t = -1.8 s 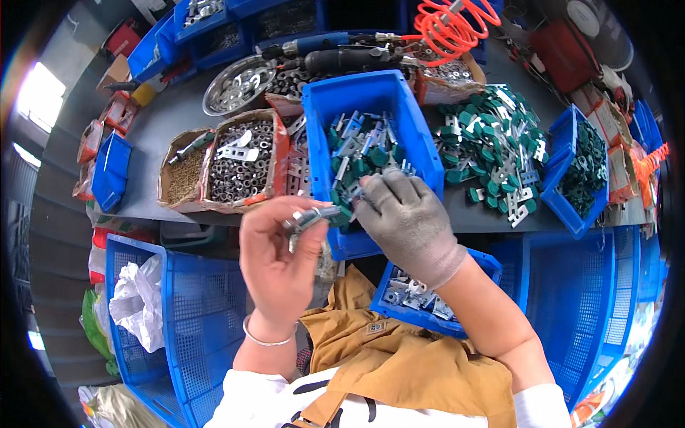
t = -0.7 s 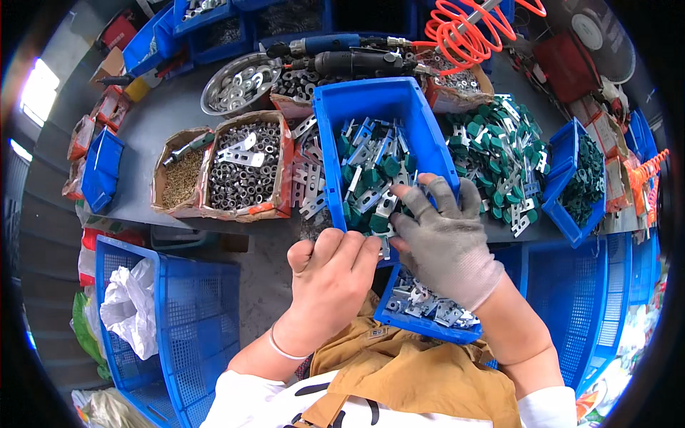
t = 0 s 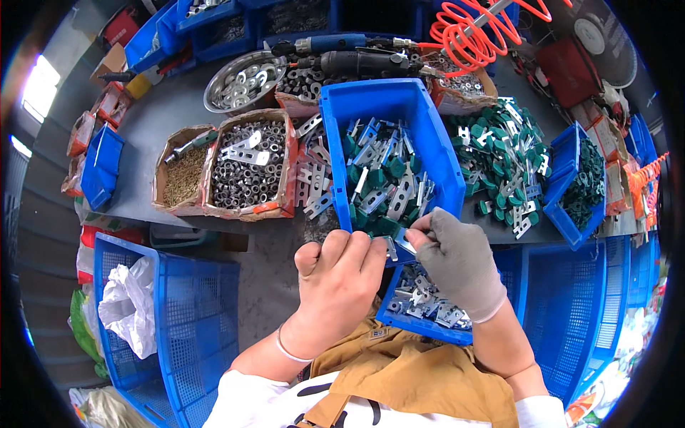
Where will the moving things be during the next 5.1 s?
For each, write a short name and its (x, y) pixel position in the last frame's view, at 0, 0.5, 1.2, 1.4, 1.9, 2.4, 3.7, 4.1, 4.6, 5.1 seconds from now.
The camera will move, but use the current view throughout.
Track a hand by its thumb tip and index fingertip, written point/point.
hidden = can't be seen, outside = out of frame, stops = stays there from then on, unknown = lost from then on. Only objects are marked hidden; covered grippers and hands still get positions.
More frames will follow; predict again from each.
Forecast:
left hand: (370, 259)/(377, 245) (389, 256)/(393, 242) (386, 258)/(390, 248) (393, 253)/(397, 244) (383, 257)/(391, 250) (398, 251)/(408, 239) (342, 243)/(349, 203) (372, 247)/(385, 236) (365, 255)/(380, 239) (362, 261)/(383, 239)
right hand: (415, 232)/(424, 228) (420, 227)/(421, 229) (445, 240)/(444, 232) (435, 245)/(431, 235) (435, 249)/(453, 238) (447, 207)/(451, 191) (449, 273)/(450, 254) (432, 252)/(429, 236) (417, 246)/(416, 237) (431, 264)/(429, 239)

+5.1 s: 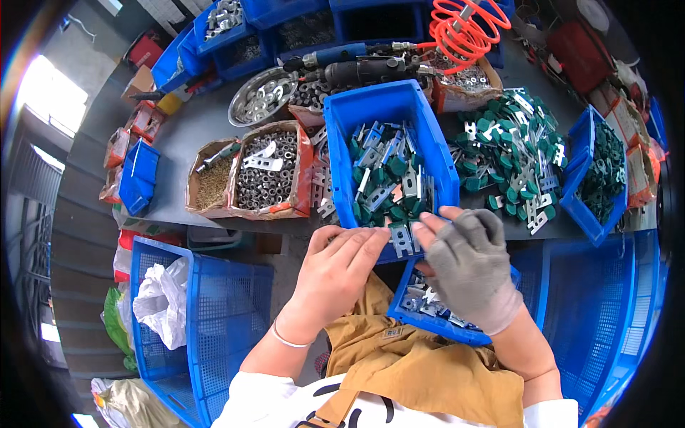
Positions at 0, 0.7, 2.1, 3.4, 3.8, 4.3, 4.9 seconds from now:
green-tipped slotted metal latch: hidden hidden (511, 252) (488, 265) (473, 265) (467, 265) (461, 256)
left hand: (368, 257)/(384, 235) (462, 295)/(479, 290) (501, 246)/(509, 247) (486, 263)/(484, 258) (469, 261)/(473, 256) (463, 262)/(467, 257) (454, 257)/(459, 250)
right hand: (432, 260)/(427, 234) (472, 319)/(477, 309) (514, 276)/(521, 266) (472, 308)/(473, 296) (451, 299)/(460, 281) (446, 301)/(447, 289) (485, 297)/(487, 287)

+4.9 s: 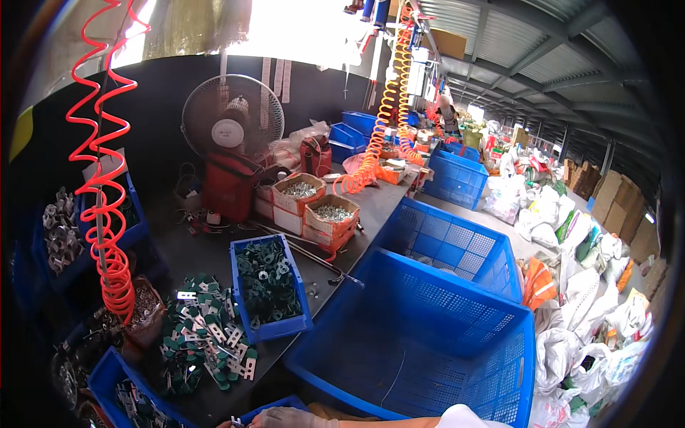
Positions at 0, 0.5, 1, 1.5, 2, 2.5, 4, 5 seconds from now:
green-tipped slotted metal latch: (236, 423) (244, 421) (264, 427) outside outside outside outside hidden
metal plate with hole: hidden (274, 396) (279, 413) outside outside outside hidden hidden
left hand: (231, 427)/(231, 421) (241, 427)/(237, 420) (265, 427)/(266, 421) outside outside outside outside (203, 365)/(196, 349)
right hand: outside (279, 407)/(271, 388) (285, 421)/(279, 402) outside/(265, 425) outside/(309, 417) outside/(282, 424) outside (291, 330)/(293, 326)

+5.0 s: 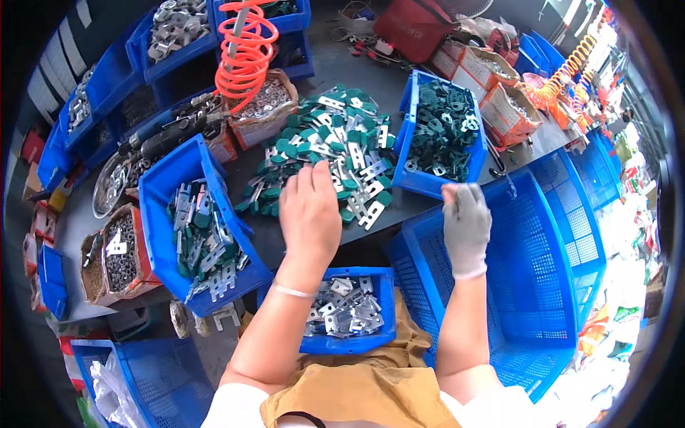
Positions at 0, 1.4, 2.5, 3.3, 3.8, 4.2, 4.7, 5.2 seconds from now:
green-tipped slotted metal latch: hidden (338, 271) (338, 300) hidden hidden hidden hidden hidden
green-tipped slotted metal latch: hidden (326, 203) (326, 203) (326, 203) (329, 196) (334, 234) (314, 266) (328, 289)
small green plastic clip: hidden hidden hidden hidden hidden hidden (316, 262) (327, 287)
left hand: (319, 188)/(322, 165) (330, 267)/(337, 263) (340, 300)/(338, 291) (259, 251)/(252, 234) (326, 209)/(318, 194) (331, 232)/(336, 222) (313, 269)/(316, 253) (319, 285)/(322, 277)
right hand: (443, 196)/(449, 193) (349, 324)/(344, 313) (364, 288)/(369, 289) (369, 282)/(361, 281) (435, 186)/(440, 180) (423, 161)/(430, 160) (354, 306)/(352, 300) (357, 317)/(354, 313)

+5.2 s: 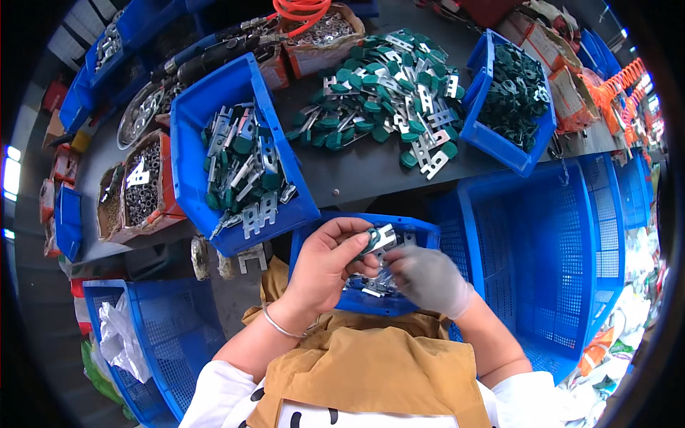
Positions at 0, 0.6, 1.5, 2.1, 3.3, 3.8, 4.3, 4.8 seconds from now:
green-tipped slotted metal latch: (375, 242) (380, 260) hidden hidden hidden hidden hidden hidden
green-tipped slotted metal latch: (416, 152) (416, 152) (394, 164) (370, 177) (372, 240) (378, 262) hidden hidden
metal plate with hole: hidden hidden hidden hidden (409, 240) (399, 257) hidden hidden
green-tipped slotted metal latch: hidden hidden hidden (406, 153) (406, 153) (406, 153) (406, 153) (393, 166)
left hand: (363, 236)/(367, 227) (387, 258)/(388, 237) (396, 157)/(395, 148) (383, 185)/(384, 176) (366, 236)/(372, 226) (392, 265)/(393, 238) (381, 179)/(377, 168) (372, 145)/(372, 152)
right hand: (395, 278)/(394, 273) (409, 269)/(420, 252) (444, 208)/(444, 198) (502, 118)/(504, 113) (419, 254)/(418, 231) (392, 272)/(388, 244) (401, 248)/(400, 235) (512, 146)/(514, 146)

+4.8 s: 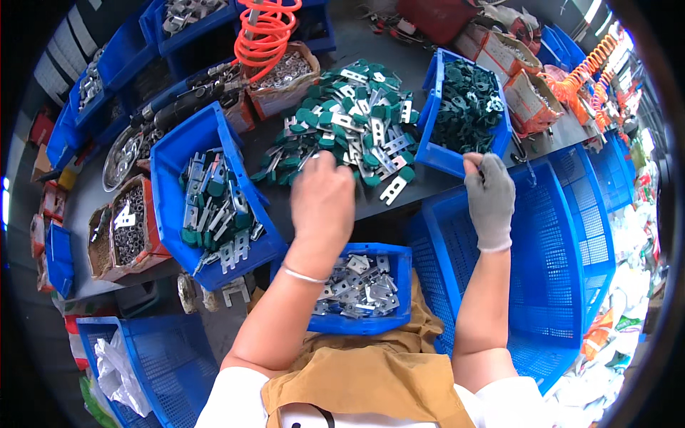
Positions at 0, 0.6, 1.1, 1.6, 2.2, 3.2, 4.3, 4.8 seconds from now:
green-tipped slotted metal latch: (356, 197) (338, 216) (331, 242) (353, 267) (362, 294) hidden hidden hidden
metal plate with hole: hidden hidden hidden (394, 273) (381, 292) hidden hidden hidden
green-tipped slotted metal latch: hidden hidden hidden hidden hidden hidden (358, 240) (356, 264)
small green plastic clip: hidden hidden (332, 236) (358, 266) hidden hidden hidden hidden
small green plastic clip: hidden hidden hidden hidden hidden hidden (358, 240) (365, 264)
left hand: (336, 180)/(337, 186) (335, 219)/(330, 195) (320, 232)/(327, 222) (350, 265)/(355, 257) (375, 300)/(380, 286) (293, 183)/(293, 172) (344, 239)/(348, 230) (358, 262)/(358, 257)
right hand: (470, 163)/(472, 162) (460, 114)/(466, 109) (372, 303)/(375, 293) (398, 275)/(396, 279) (375, 282)/(372, 281) (466, 140)/(473, 134) (356, 292)/(355, 286) (397, 266)/(397, 244)

